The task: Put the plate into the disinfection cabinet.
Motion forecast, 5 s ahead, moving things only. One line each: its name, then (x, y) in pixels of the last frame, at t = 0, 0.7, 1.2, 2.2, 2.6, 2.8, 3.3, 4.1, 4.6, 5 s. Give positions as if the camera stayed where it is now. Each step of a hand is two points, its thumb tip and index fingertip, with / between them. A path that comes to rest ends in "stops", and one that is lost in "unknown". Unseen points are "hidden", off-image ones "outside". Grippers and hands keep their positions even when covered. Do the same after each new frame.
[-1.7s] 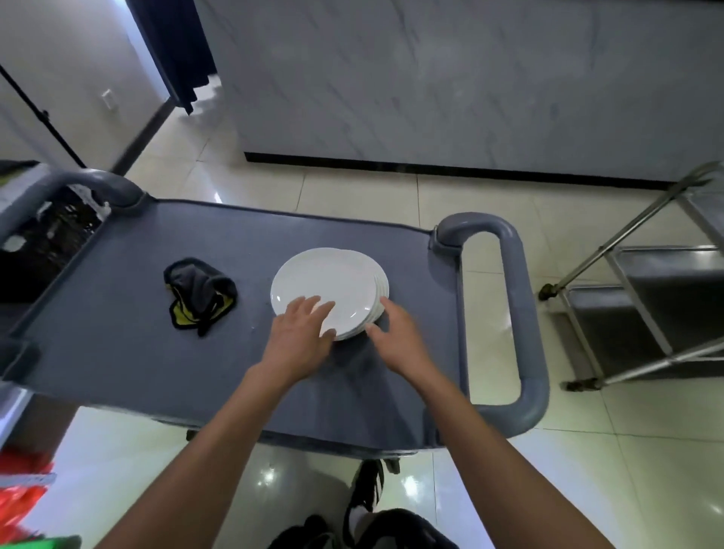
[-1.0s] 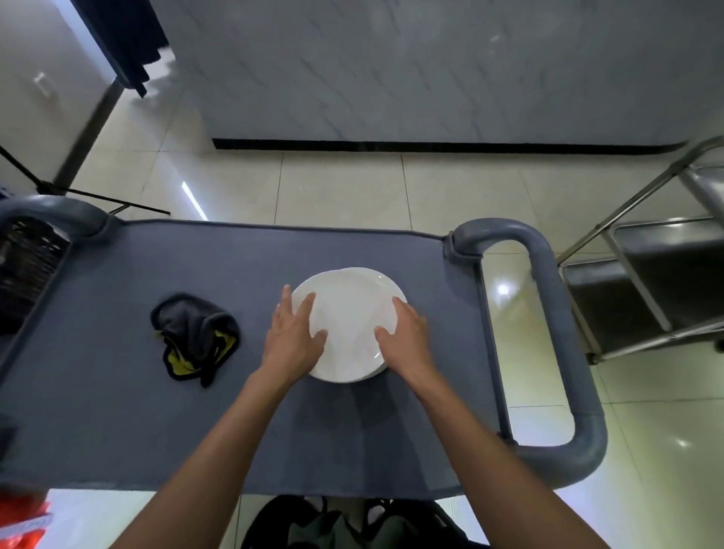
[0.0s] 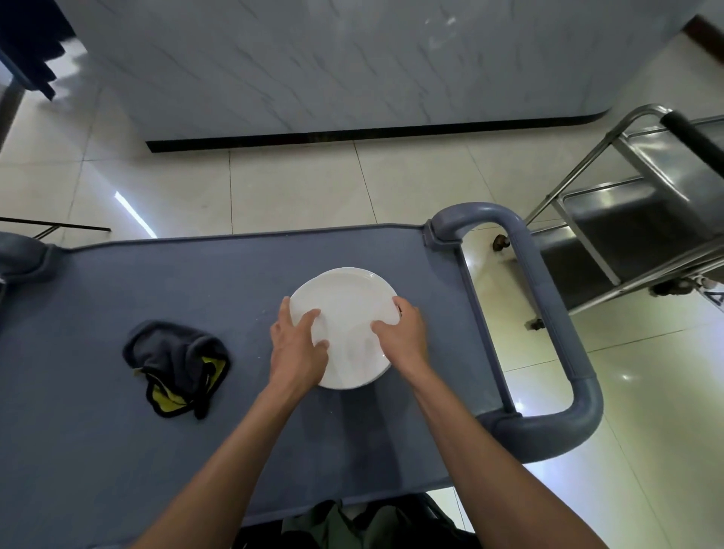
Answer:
stack of white plates: (345, 327) (348, 329) (346, 332) (357, 331) (387, 327) (431, 337) (641, 456) outside outside hidden
left hand: (320, 341)/(316, 312) (317, 342)/(330, 314) (315, 342)/(326, 313) (329, 326)/(335, 298) (361, 319)/(366, 286) (410, 324)/(412, 290) (620, 434)/(618, 389) outside outside unknown
right hand: (376, 324)/(395, 299) (374, 335)/(392, 309) (374, 336)/(389, 315) (385, 335)/(400, 315) (417, 329)/(447, 309) (467, 338)/(511, 317) (702, 484)/outside outside outside unknown

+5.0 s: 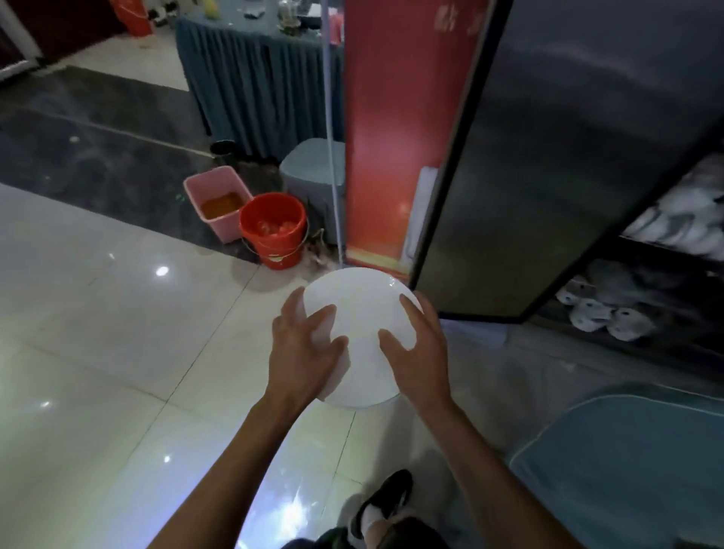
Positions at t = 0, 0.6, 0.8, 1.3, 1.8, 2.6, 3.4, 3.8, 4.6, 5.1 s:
stack of white plates: (361, 336) (484, 255) (517, 231) (604, 232) (723, 234) outside outside outside outside outside
left hand: (344, 335)/(333, 309) (476, 244)/(473, 220) (508, 218)/(510, 197) (595, 218)/(601, 203) (716, 218)/outside outside outside outside outside outside
right hand: (382, 326)/(401, 294) (512, 251)/(533, 231) (542, 227)/(567, 212) (639, 225)/(681, 221) outside outside outside outside outside outside

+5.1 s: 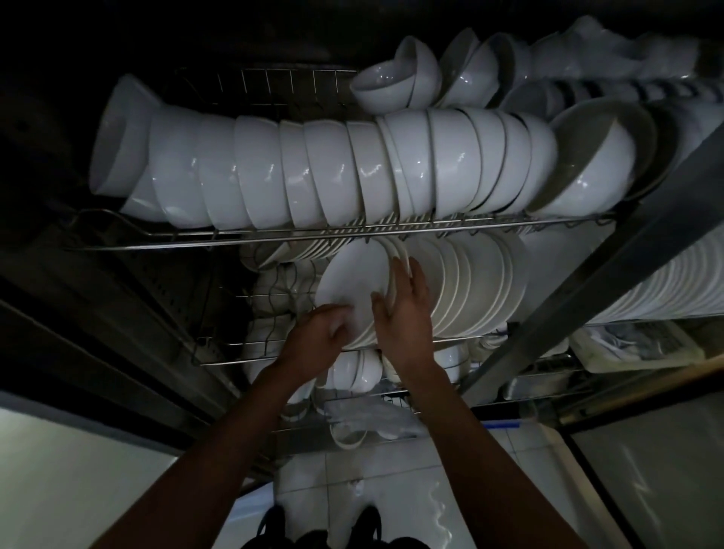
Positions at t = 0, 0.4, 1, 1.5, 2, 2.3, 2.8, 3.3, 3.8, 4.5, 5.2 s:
left hand: (346, 328)/(352, 310) (321, 336)/(325, 312) (196, 432)/(206, 386) outside outside unknown
right hand: (377, 294)/(397, 256) (368, 317)/(363, 289) (234, 424)/(223, 388) outside outside outside unknown

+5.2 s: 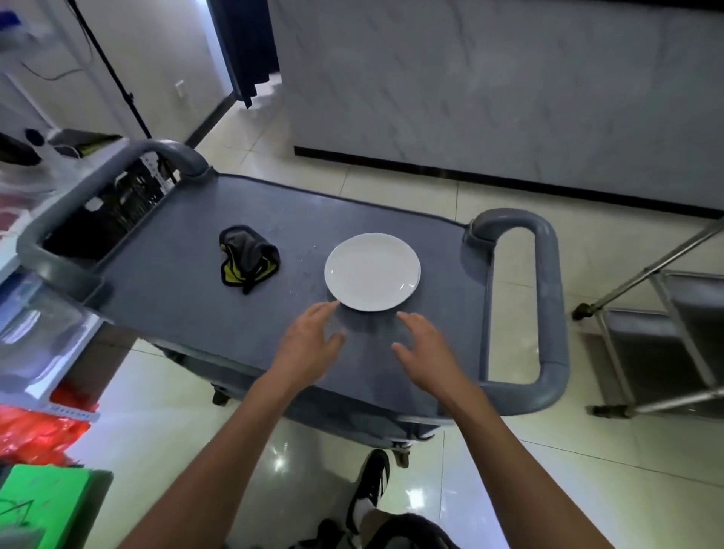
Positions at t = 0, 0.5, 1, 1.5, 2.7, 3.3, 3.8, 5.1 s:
stack of white plates: (372, 272) (373, 269) (374, 278) (377, 279) (511, 338) outside outside hidden
left hand: (342, 330)/(336, 299) (344, 271)/(337, 251) (344, 268)/(344, 246) (347, 261)/(351, 233) (491, 294)/(508, 252) outside outside unknown
right hand: (395, 344)/(401, 312) (406, 292)/(414, 270) (402, 285)/(419, 261) (404, 280)/(424, 268) (570, 371)/(616, 366) outside unknown

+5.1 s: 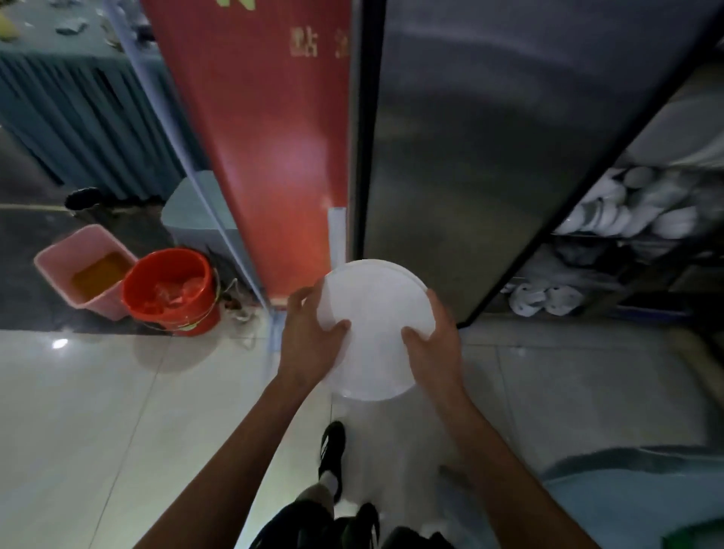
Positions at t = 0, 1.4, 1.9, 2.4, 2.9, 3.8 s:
stack of white plates: (373, 329) (694, 248) outside (708, 130) (691, 120) (674, 126)
left hand: (346, 322)/(320, 283) (669, 231)/(678, 197) (702, 179)/(706, 150) (681, 136)/(666, 126) (676, 151)/(669, 138) (646, 159)/(641, 143)
right hand: (410, 332)/(429, 288) outside outside outside (721, 113)/outside (709, 118)/(717, 92)

